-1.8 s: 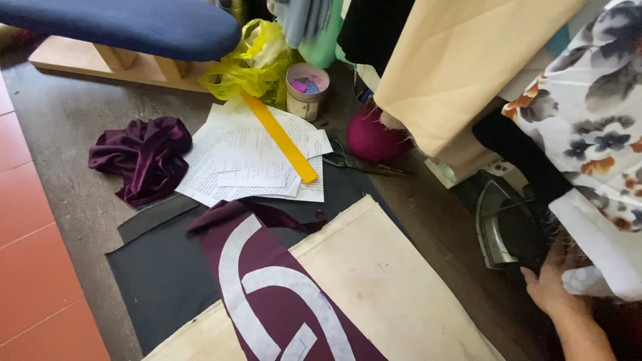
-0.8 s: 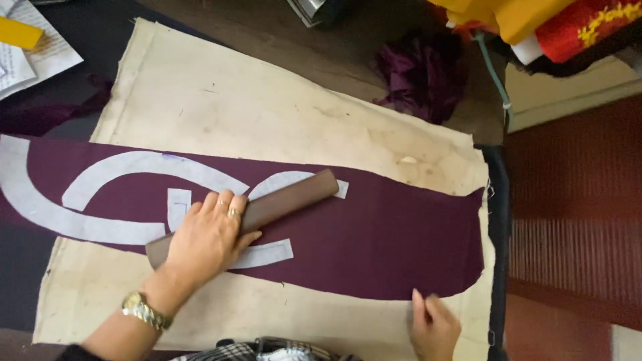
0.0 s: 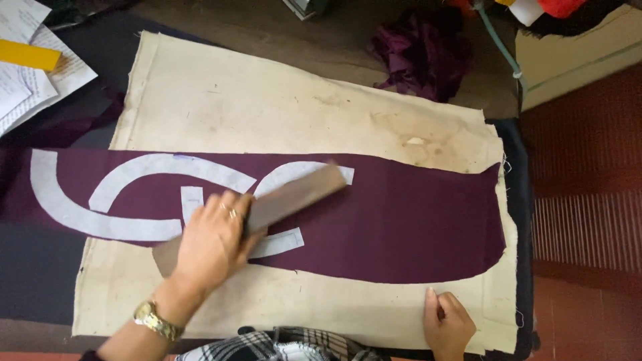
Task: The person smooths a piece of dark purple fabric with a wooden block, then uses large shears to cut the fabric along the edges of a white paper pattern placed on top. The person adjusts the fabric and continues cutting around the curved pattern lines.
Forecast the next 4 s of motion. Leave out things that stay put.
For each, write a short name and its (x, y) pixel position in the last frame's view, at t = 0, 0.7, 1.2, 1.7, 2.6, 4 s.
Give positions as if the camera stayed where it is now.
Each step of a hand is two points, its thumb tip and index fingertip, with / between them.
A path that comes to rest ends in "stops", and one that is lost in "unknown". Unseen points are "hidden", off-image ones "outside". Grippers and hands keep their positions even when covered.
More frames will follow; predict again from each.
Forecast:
brown wooden block: (251, 218) (238, 199) (247, 191) (264, 199) (257, 185) (262, 195)
left hand: (261, 233)/(247, 199) (254, 213)/(242, 173) (269, 201)/(247, 175) (284, 210)/(263, 184) (276, 199)/(254, 166) (280, 207)/(264, 173)

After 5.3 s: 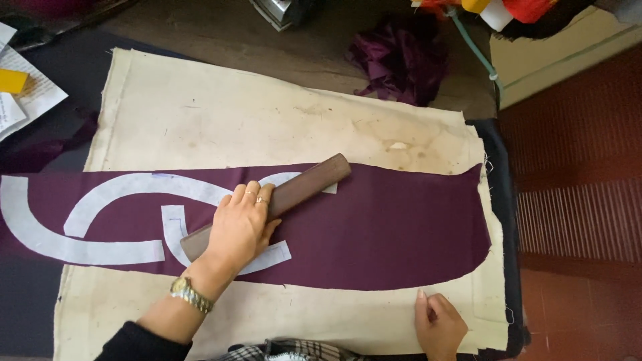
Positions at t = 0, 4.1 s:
brown wooden block: (267, 207) (192, 80)
left hand: (276, 220)/(269, 189) (93, 47)/(93, 21)
right hand: (422, 293)/(427, 321) outside

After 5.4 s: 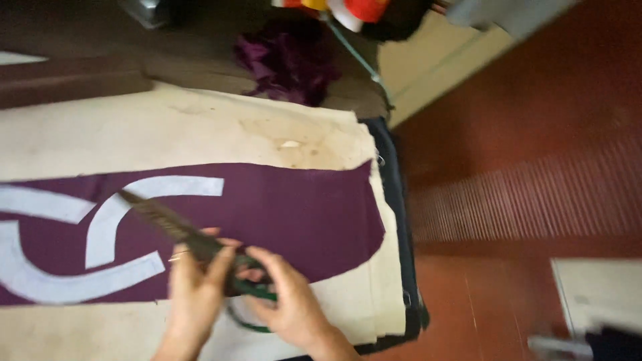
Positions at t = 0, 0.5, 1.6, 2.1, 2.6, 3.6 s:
dark purple fabric with white curved patterns: (130, 236) (130, 236) (132, 231) (132, 230) (58, 224) (103, 270)
large green-handled shears: (206, 251) (275, 123) (268, 126) stops
left hand: (229, 251)/(216, 234) (174, 326)/(170, 318) unknown
right hand: (251, 295)/(250, 250) (297, 143)/(292, 116) (37, 191)/(38, 185) outside (218, 83)/(224, 79) (263, 155)/(266, 150)

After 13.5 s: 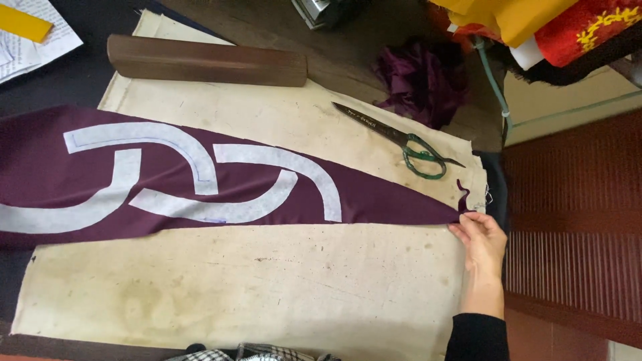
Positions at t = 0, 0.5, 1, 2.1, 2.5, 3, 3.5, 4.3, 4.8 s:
dark purple fabric with white curved patterns: (166, 180) (164, 204) (186, 210) stops
large green-handled shears: (399, 139) (399, 139) (399, 139) (399, 139) (399, 139) (401, 137) (402, 171) (410, 242) (412, 244)
right hand: (462, 216)/(468, 214) (469, 232)/(469, 220) (449, 216)/(456, 201) (334, 232)/(333, 204) (401, 203)/(404, 180) (420, 160)/(408, 128) (403, 182)/(409, 178) (402, 253)/(401, 266) (402, 256)/(404, 263)

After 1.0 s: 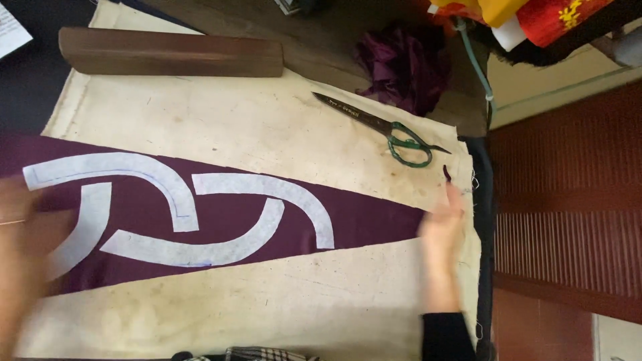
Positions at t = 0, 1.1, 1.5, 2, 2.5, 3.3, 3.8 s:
large green-handled shears: (383, 128) (383, 128) (383, 128) (385, 126) (387, 160) (397, 231) (400, 233)
left hand: (116, 226)/(98, 190) (266, 227)/(262, 185) (261, 230)/(261, 193) (258, 225)/(262, 203) (250, 231)/(258, 217) (240, 261)/(242, 253) (246, 260)/(247, 250)
right hand: (436, 203)/(442, 188) (321, 226)/(318, 197) (387, 193)/(389, 170) (405, 148)/(392, 115) (389, 171)/(395, 166) (390, 243)/(390, 257) (390, 246)/(393, 253)

